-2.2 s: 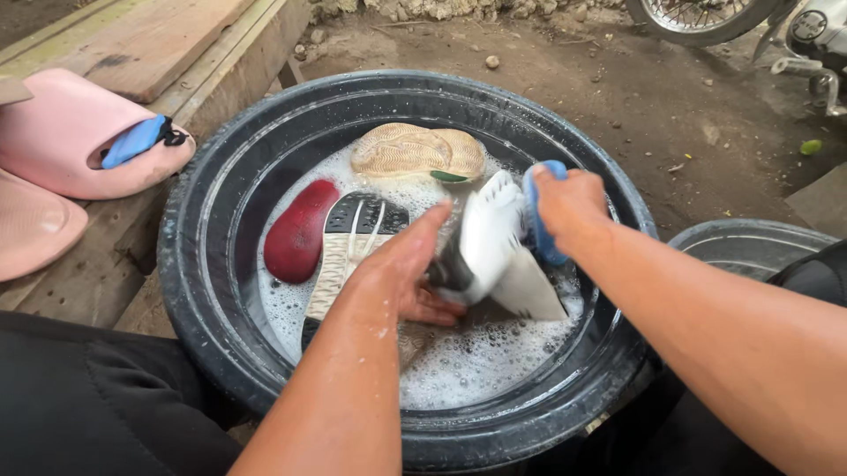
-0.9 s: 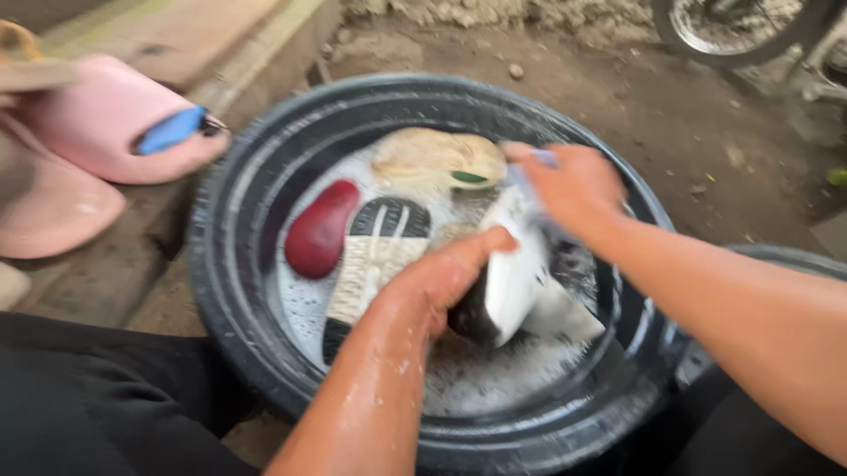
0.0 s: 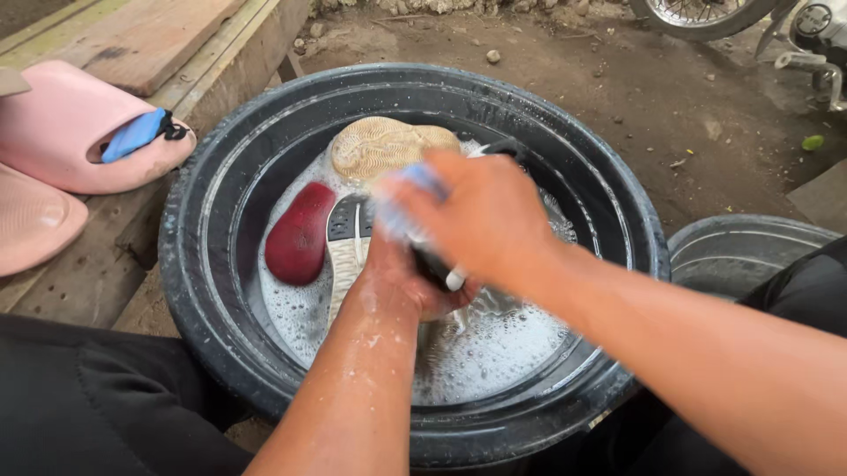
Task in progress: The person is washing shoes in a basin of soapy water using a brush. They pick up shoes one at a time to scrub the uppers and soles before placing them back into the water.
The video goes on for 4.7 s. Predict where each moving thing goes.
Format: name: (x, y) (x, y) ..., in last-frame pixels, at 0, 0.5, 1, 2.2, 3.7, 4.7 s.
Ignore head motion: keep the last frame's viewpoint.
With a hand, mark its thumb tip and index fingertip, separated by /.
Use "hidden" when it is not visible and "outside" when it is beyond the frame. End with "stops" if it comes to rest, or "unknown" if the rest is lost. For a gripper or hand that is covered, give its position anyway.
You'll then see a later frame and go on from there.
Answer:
white sneaker with black lining: (443, 264) (468, 217) (462, 218) (432, 221) (488, 202) (475, 283)
blue scrub brush: (410, 196) (539, 178) (489, 149) (468, 192) (573, 218) (482, 212)
left hand: (411, 189)/(466, 206) (409, 196)/(472, 210) (415, 193)/(478, 209) (436, 214)/(455, 220) (510, 195)/(471, 144) (445, 160)/(470, 180)
right hand: (398, 192)/(431, 202) (527, 126)/(552, 171) (477, 123)/(483, 145) (465, 174)/(481, 198) (521, 154)/(527, 162) (463, 194)/(491, 151)

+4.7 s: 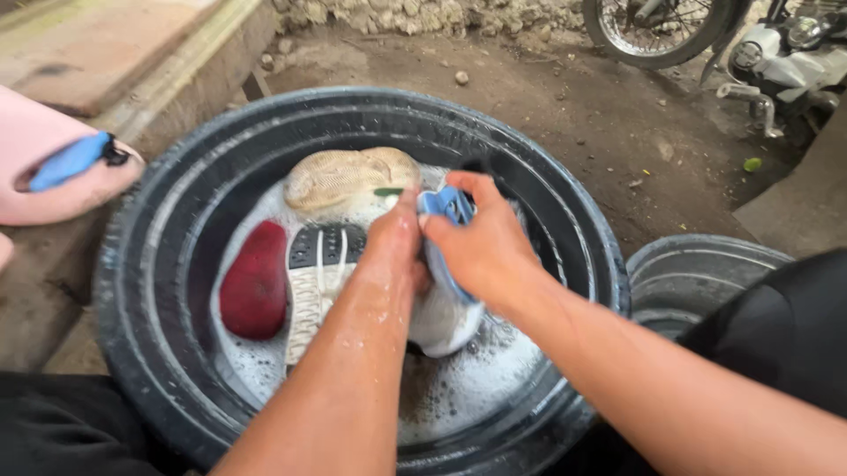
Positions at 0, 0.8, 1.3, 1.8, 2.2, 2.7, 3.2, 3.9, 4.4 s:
white sneaker with black lining: (443, 307) (474, 327) (472, 324) (449, 336) (471, 294) (491, 293) (513, 263) (504, 261) (489, 239)
blue scrub brush: (446, 238) (462, 231) (471, 236) (460, 274) (508, 235) (549, 246) (561, 223) (577, 197) (549, 196)
left hand: (410, 184)/(435, 203) (428, 208)/(457, 229) (425, 204)/(455, 218) (424, 195)/(452, 220) (460, 197)/(472, 225) (489, 201)/(500, 195) (537, 282)/(495, 264) (533, 251)/(523, 262) (529, 237)/(527, 251)
right hand: (426, 220)/(453, 177) (451, 199)/(481, 167) (450, 200)/(480, 171) (450, 242)/(482, 207) (479, 203)/(485, 206) (507, 252)/(517, 251) (527, 206)/(528, 213) (554, 184)/(565, 182) (532, 205)/(542, 197)

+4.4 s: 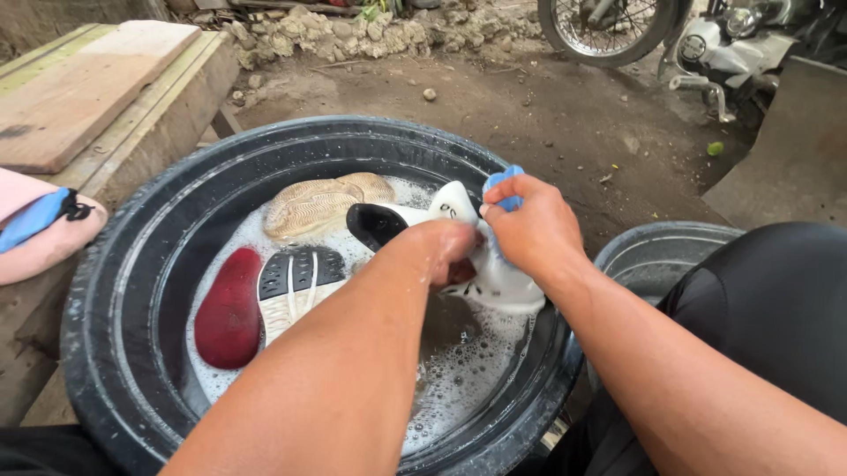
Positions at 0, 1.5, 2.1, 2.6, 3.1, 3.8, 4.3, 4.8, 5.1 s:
white sneaker with black lining: (457, 245) (420, 225) (394, 264) (317, 262) (334, 264) (371, 262) (382, 256) (370, 251) (361, 251)
blue scrub brush: (502, 198) (537, 161) (474, 209) (432, 243) (420, 236) (426, 230) (424, 233) (413, 240) (396, 267)
left hand: (494, 239)/(494, 253) (502, 187)/(492, 210) (418, 219)/(433, 232) (410, 207)/(425, 215) (381, 196)/(398, 200) (379, 211)/(395, 212) (372, 202)/(395, 205) (385, 213)/(400, 209) (368, 193)/(392, 192)
right hand: (487, 209)/(496, 201) (507, 189)/(513, 180) (461, 203)/(481, 175) (421, 243)/(434, 226) (410, 227)/(426, 209) (418, 222)/(425, 207) (411, 217)/(419, 203) (402, 236)/(409, 223) (390, 260)/(397, 246)

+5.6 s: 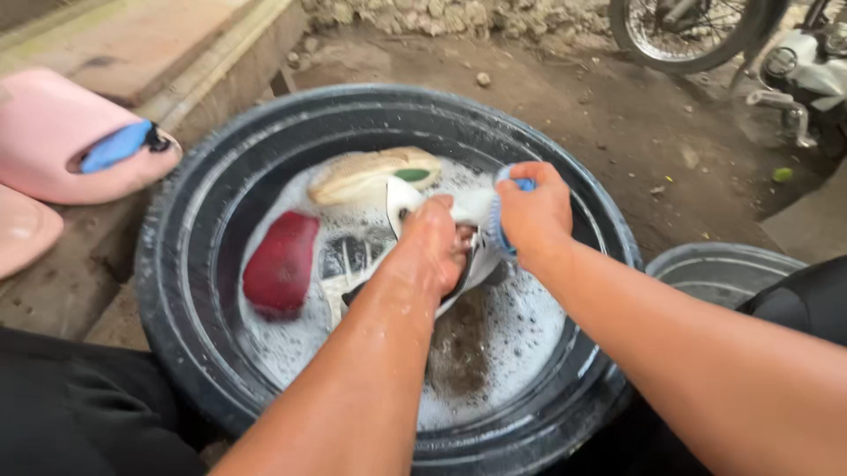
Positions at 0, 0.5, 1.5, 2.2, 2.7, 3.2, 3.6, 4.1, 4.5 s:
white sneaker with black lining: (443, 245) (415, 223) (421, 234) (415, 245) (422, 238) (404, 252) (415, 252) (434, 251) (423, 252)
blue scrub brush: (506, 209) (453, 236) (474, 230) (445, 239) (513, 244) (432, 239) (446, 211) (473, 202) (451, 244)
left hand: (442, 191)/(458, 195) (422, 171)/(443, 175) (424, 174)/(450, 187) (390, 154)/(457, 186) (362, 150)/(411, 160) (371, 157)/(424, 169) (384, 153)/(451, 183) (397, 157)/(451, 157) (400, 167)/(450, 179)
right hand: (502, 181)/(512, 172) (448, 231)/(458, 218) (462, 198)/(473, 187) (433, 239)/(443, 223) (496, 249)/(513, 226) (422, 220)/(438, 190) (426, 202)/(445, 182) (464, 182)/(476, 164) (449, 218)/(458, 201)

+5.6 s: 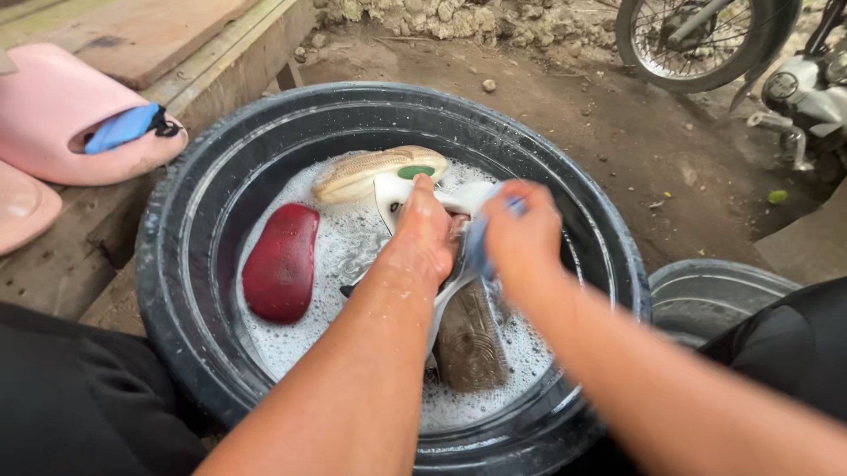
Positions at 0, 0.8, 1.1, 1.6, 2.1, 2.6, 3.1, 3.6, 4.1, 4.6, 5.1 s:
white sneaker with black lining: (447, 251) (440, 231) (439, 253) (435, 267) (430, 259) (414, 251) (420, 280) (414, 269) (415, 277) (429, 280) (443, 274)
blue scrub brush: (484, 235) (470, 249) (466, 256) (473, 255) (484, 248) (418, 306) (451, 250) (431, 280) (437, 245) (465, 226) (507, 225)
left hand: (428, 173)/(466, 189) (419, 164)/(464, 175) (417, 168)/(468, 180) (426, 177)/(469, 198) (459, 236)/(441, 246) (420, 194)/(438, 204) (437, 216)/(455, 228) (432, 217)/(446, 221) (425, 205)/(446, 220) (419, 204)/(441, 214) (483, 191)/(481, 219)
right hand: (482, 212)/(494, 201) (487, 218)/(498, 206) (468, 238)/(478, 220) (480, 237)/(491, 221) (490, 212)/(501, 206) (432, 257)/(449, 246) (457, 211)/(468, 206) (439, 242)/(451, 230) (432, 222)/(446, 206) (465, 184)/(477, 172) (518, 185)/(528, 180)

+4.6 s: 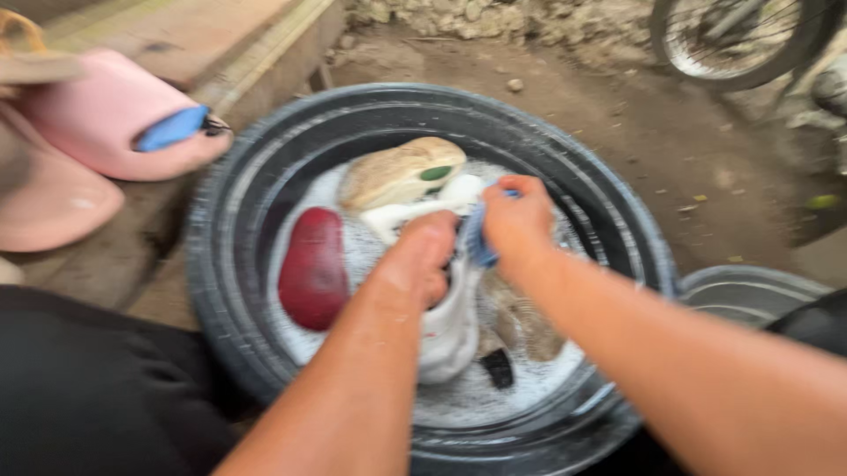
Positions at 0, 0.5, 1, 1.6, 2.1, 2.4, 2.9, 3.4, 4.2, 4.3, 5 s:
white sneaker with black lining: (447, 280) (462, 275) (452, 282) (482, 292) (488, 300) (480, 284) (486, 284) (489, 295) (492, 252) (494, 253) (462, 250)
blue scrub brush: (484, 227) (526, 227) (526, 248) (525, 186) (547, 207) (548, 190) (569, 214) (559, 234) (570, 157) (529, 172) (499, 243)
left hand: (439, 205)/(460, 216) (503, 194)/(500, 221) (437, 206)/(431, 205) (509, 269)/(465, 238) (532, 281)/(508, 246) (477, 229)/(460, 238) (487, 180)/(473, 218) (496, 245)/(472, 257) (466, 168)/(493, 191) (468, 170)/(496, 191) (448, 162)/(491, 190)
right hand: (485, 186)/(497, 175) (537, 187)/(548, 183) (517, 206)/(525, 214) (485, 224)/(517, 218) (503, 219)/(532, 220) (533, 241)/(533, 228) (547, 206)/(548, 213) (511, 247)/(522, 252) (550, 152)/(592, 122) (510, 169)/(542, 143) (489, 235)/(528, 189)

